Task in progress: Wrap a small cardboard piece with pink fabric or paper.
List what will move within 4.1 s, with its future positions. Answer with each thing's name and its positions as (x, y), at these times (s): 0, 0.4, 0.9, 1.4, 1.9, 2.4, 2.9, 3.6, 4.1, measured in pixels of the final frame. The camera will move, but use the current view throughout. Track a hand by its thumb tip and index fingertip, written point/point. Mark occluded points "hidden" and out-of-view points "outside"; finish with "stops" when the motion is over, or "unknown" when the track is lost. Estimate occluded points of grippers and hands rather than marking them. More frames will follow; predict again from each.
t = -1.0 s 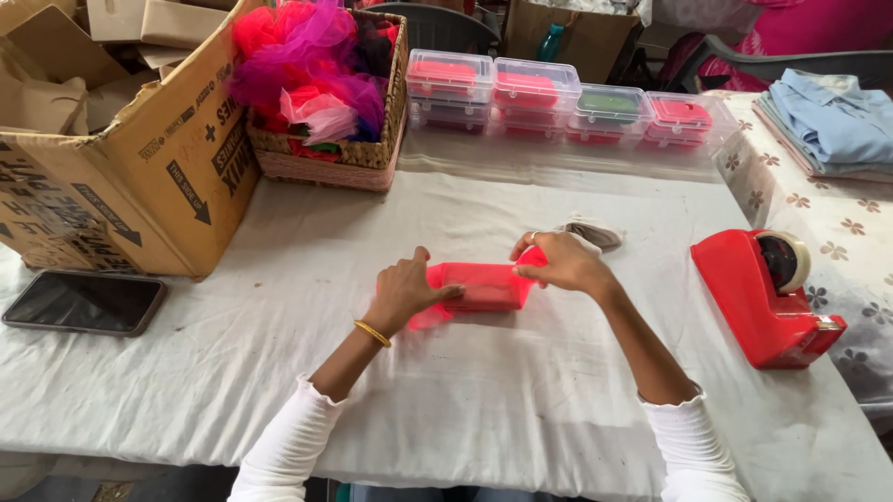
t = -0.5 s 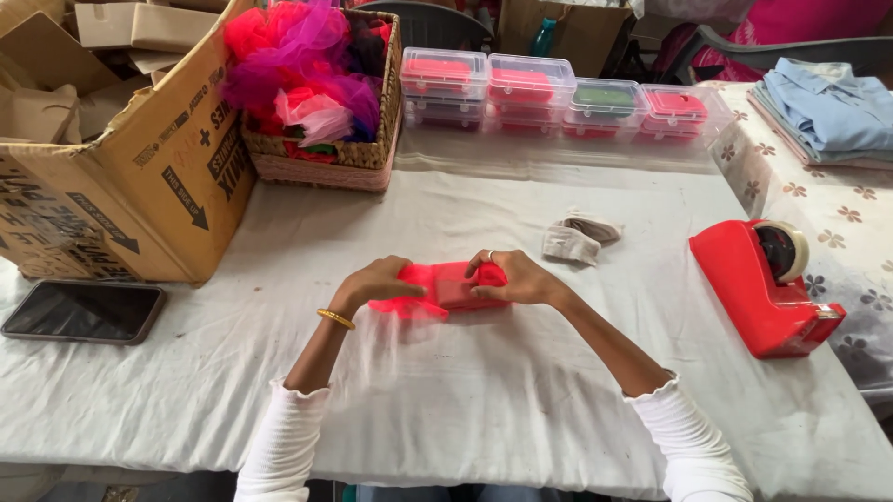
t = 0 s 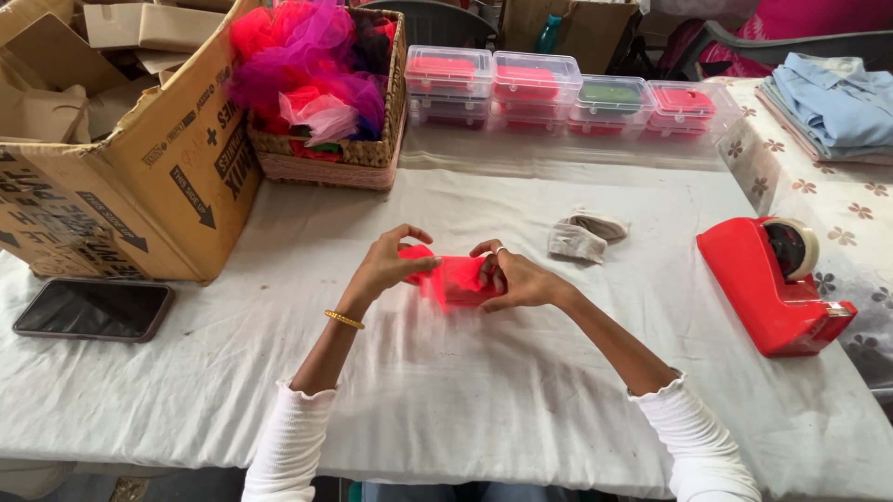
cardboard piece wrapped in pink mesh fabric: (455, 280) (461, 282) (469, 272) (474, 279) (479, 283) (480, 279) (475, 283) (484, 282) (361, 224)
left hand: (438, 261)/(428, 242) (457, 264)/(444, 239) (483, 267)/(473, 244) (468, 265)/(462, 234) (466, 280)/(471, 269) (472, 275)/(468, 272) (472, 293)/(453, 236) (477, 301)/(478, 264) (368, 235)/(369, 216)
right hand: (484, 314)/(474, 257) (471, 316)/(470, 270) (461, 298)/(476, 252) (476, 268)/(468, 261) (487, 252)/(489, 255) (497, 273)/(505, 250) (497, 293)/(494, 269) (496, 293)/(491, 261) (459, 290)/(463, 243)

